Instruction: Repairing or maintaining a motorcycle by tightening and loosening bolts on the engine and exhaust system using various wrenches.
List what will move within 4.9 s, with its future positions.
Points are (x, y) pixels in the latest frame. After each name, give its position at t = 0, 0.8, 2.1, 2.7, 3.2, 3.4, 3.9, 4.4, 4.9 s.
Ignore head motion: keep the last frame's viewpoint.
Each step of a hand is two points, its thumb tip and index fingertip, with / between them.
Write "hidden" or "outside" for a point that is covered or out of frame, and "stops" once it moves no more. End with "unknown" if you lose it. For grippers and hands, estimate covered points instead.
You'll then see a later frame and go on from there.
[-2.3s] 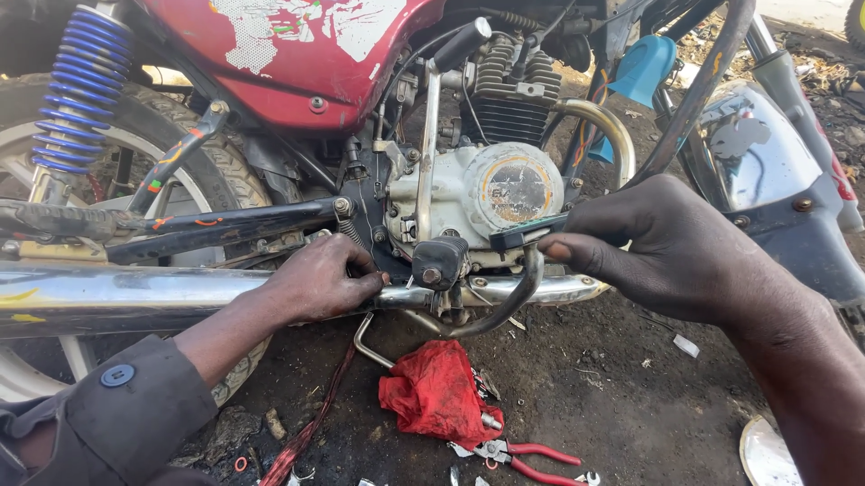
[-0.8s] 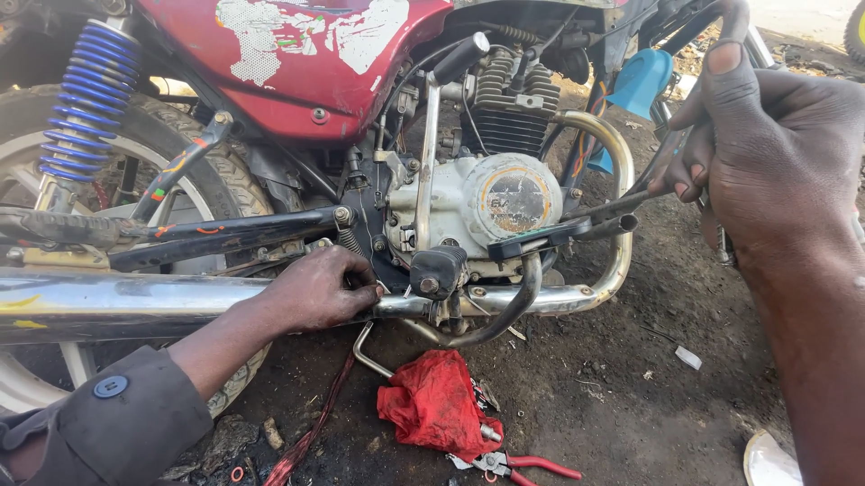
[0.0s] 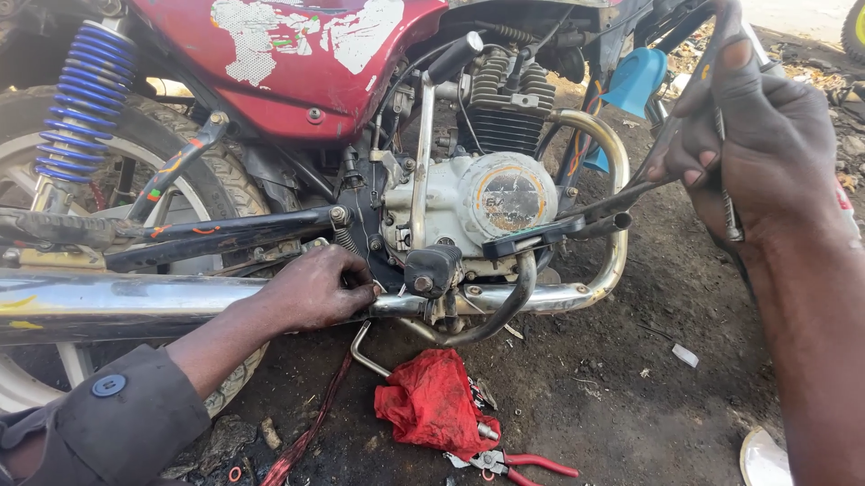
long T-handle socket wrench: (624, 194) (614, 211) (625, 152) (604, 139) (597, 126) (589, 135) (602, 128) (591, 135) (603, 140)
left hand: (370, 294)/(368, 294) (382, 290)/(359, 300) (370, 295)/(364, 298) (376, 295)/(364, 295) (375, 292)/(364, 293) (374, 294)/(363, 294) (388, 280)/(368, 288) (383, 288)/(366, 297) (378, 294)/(369, 292)
right hand: (727, 42)/(689, 118) (702, 84)/(680, 169) (774, 2)/(704, 110) outside/(654, 83) outside/(629, 42) outside/(608, 69) outside/(618, 74) outside/(636, 72) (655, 5)/(650, 102)

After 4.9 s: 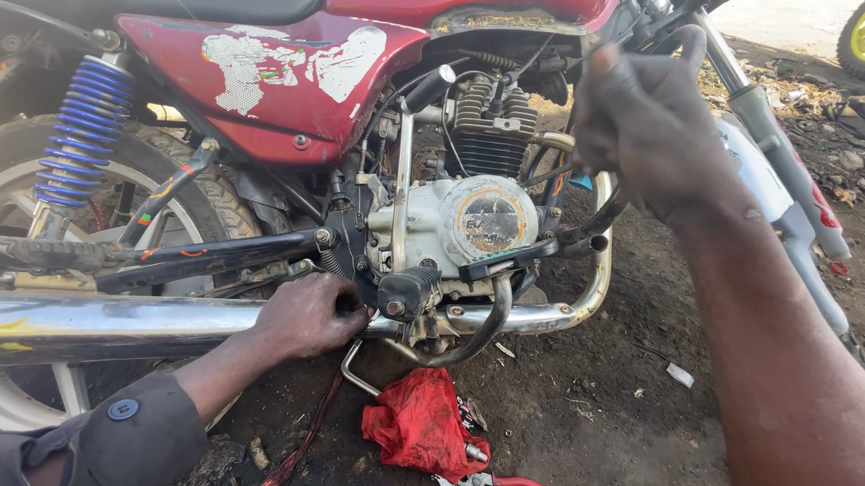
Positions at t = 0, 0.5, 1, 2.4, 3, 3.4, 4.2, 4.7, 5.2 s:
long T-handle socket wrench: (561, 170) (562, 164) (568, 146) (471, 139) (448, 148) (441, 144) (404, 142) (382, 144) (379, 144)
right hand: (600, 46)/(604, 135) (602, 24)/(599, 114) outside/(620, 75) (478, 5)/(475, 84) (477, 8)/(479, 98) (459, 4)/(464, 91) (394, 40)/(413, 124) (327, 52)/(381, 122) (343, 50)/(404, 118)

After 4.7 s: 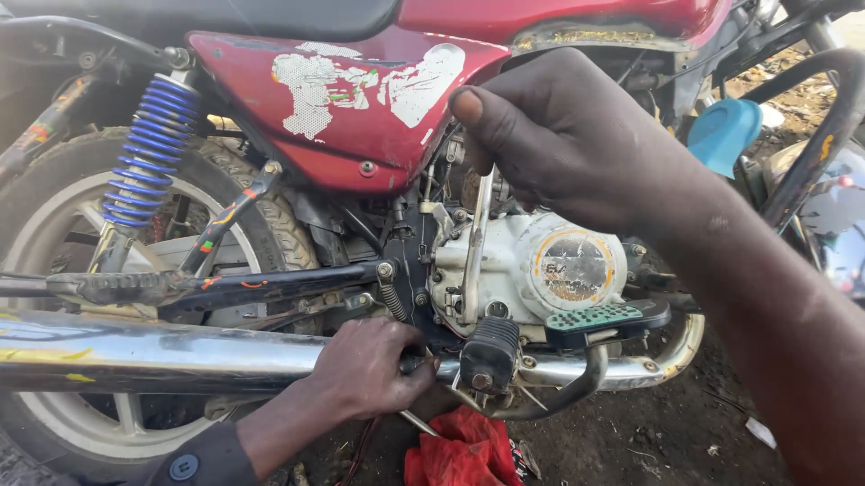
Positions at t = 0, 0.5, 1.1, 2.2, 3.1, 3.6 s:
long T-handle socket wrench: (500, 209) (497, 209) (455, 192) (395, 222) (402, 233) (331, 256)
right hand: (452, 105)/(494, 178) (467, 101)/(526, 177) outside/(502, 80) (335, 132)/(397, 219) (369, 153)/(433, 229) (301, 156)/(345, 236)

